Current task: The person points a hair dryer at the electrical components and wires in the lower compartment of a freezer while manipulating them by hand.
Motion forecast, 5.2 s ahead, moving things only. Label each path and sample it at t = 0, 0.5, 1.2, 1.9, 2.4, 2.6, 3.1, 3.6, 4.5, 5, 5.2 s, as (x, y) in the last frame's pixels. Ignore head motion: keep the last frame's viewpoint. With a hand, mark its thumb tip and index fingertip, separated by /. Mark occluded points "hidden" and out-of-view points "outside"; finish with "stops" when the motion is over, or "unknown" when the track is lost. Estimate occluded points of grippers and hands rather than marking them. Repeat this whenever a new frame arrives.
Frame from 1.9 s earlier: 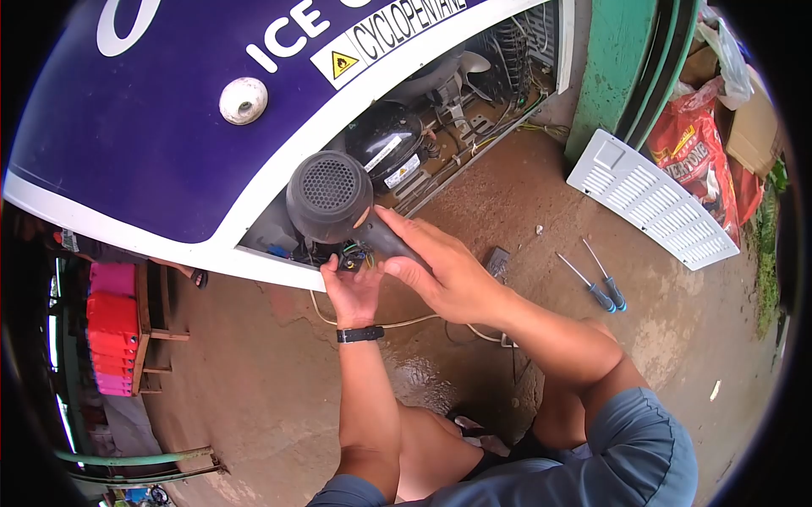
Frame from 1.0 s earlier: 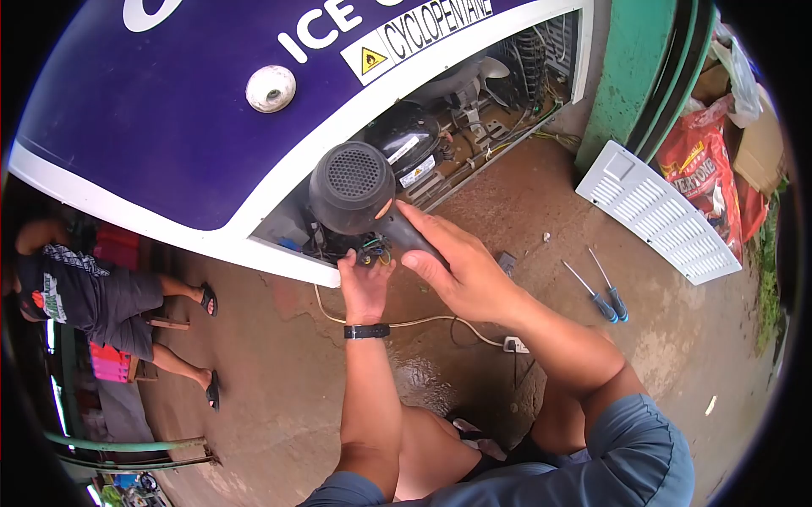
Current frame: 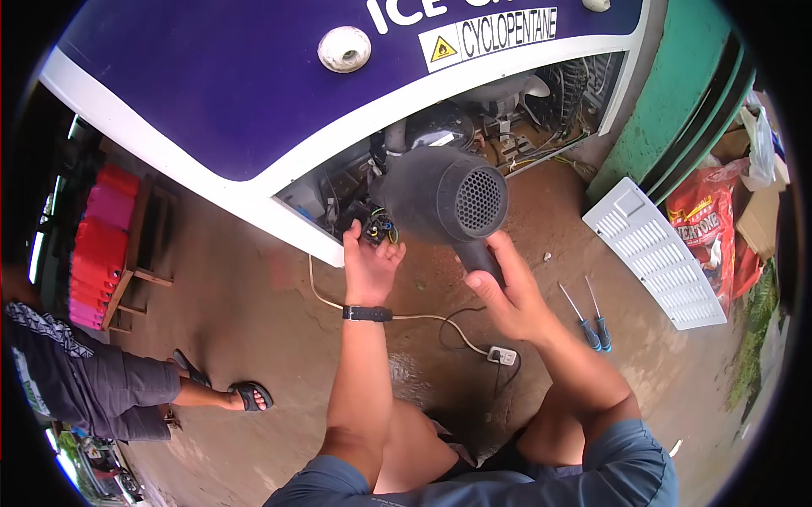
black hair dryer: (444, 196) (408, 317) (456, 266) (480, 244) (479, 230) (476, 227) (427, 182) (419, 176) (416, 179) (414, 174) (409, 176)
left hand: (354, 220)/(381, 223) (345, 213)/(381, 231) (344, 222)/(372, 224) (353, 223)/(374, 225) (361, 223)/(377, 226) (363, 225)/(379, 228) (367, 228)/(384, 232) (367, 228)/(380, 242) (368, 228)/(382, 238) (363, 228)/(385, 235) (362, 228)/(384, 231)
right hand: (463, 282)/(471, 222) (460, 339)/(450, 299) (488, 302)/(486, 263) (500, 292)/(493, 258) (491, 284)/(487, 262) (486, 283)/(484, 258) (454, 255)/(456, 217) (441, 254)/(451, 211) (437, 256)/(449, 213) (438, 253)/(447, 204) (436, 257)/(445, 203)

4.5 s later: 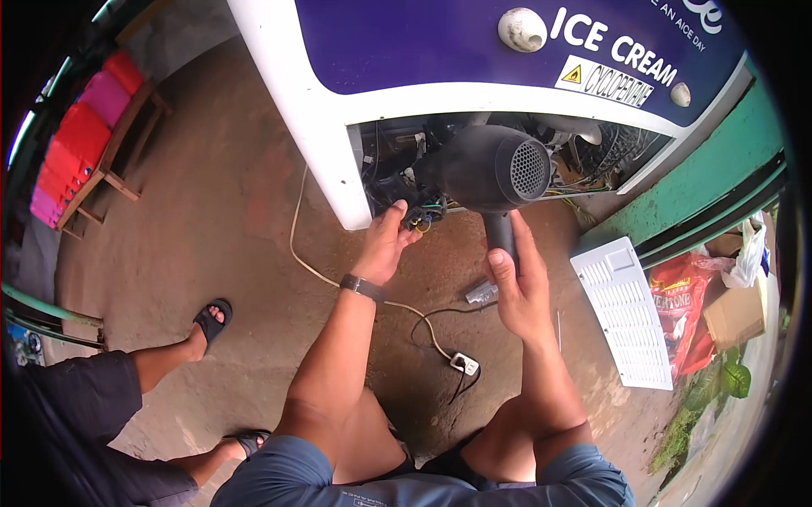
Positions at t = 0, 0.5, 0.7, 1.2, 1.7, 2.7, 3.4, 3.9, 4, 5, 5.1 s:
black electrical box with wires: (407, 203) (409, 205) (407, 205) (410, 210) (412, 210) (412, 214) (414, 212) (421, 212) (427, 213) (413, 195) (413, 192)
left hand: (402, 200)/(412, 215) (398, 199)/(415, 213) (398, 198)/(416, 209) (400, 196)/(421, 207) (400, 195)/(419, 205) (399, 196)/(415, 205) (399, 196)/(419, 206) (410, 197)/(424, 209) (423, 197)/(428, 208) (433, 201)/(376, 179) (432, 199)/(378, 179)
right hand: (493, 250)/(506, 214) (498, 247)/(511, 204) (497, 251)/(515, 203) (495, 252)/(516, 200) (496, 251)/(515, 199) (494, 255)/(510, 201) (500, 251)/(522, 199) (501, 252)/(523, 199) (501, 250)/(522, 200) (506, 256)/(525, 208) (501, 256)/(520, 209)

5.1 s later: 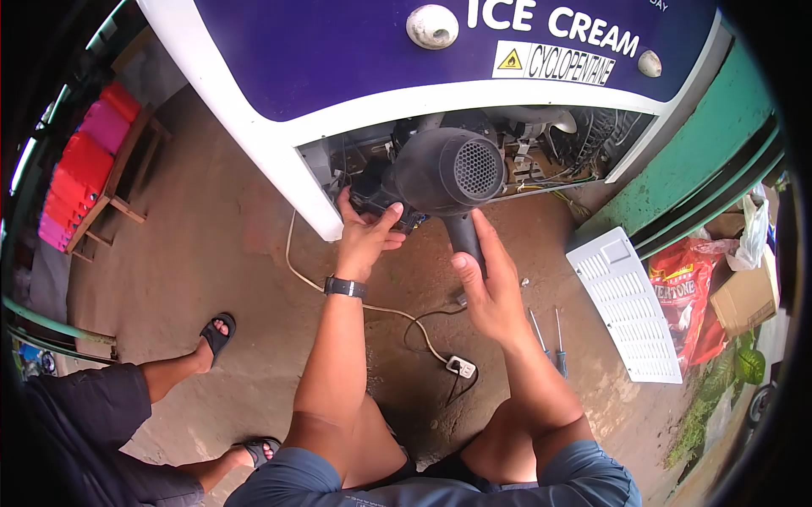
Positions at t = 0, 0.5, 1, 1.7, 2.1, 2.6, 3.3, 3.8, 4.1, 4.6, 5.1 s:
black hair dryer: (447, 174) (432, 166) (428, 172) (442, 167) (432, 172) (439, 170) (429, 171) (428, 169) (410, 162) (372, 172) (427, 191)
left hand: (398, 205)/(350, 191) (390, 201)/(357, 184) (384, 203)/(356, 185) (381, 203)/(356, 186) (381, 203)/(359, 188) (379, 203)/(358, 186) (375, 199)/(358, 187) (384, 204)/(355, 188) stops
right hand: (452, 257)/(474, 207) (434, 253)/(454, 205) (437, 256)/(459, 207) (447, 252)/(471, 208) (432, 259)/(468, 209) (440, 258)/(466, 214) (428, 260)/(459, 209) (425, 258)/(453, 208) (412, 250)/(442, 198) (393, 250)/(411, 189) (427, 270)/(450, 229)

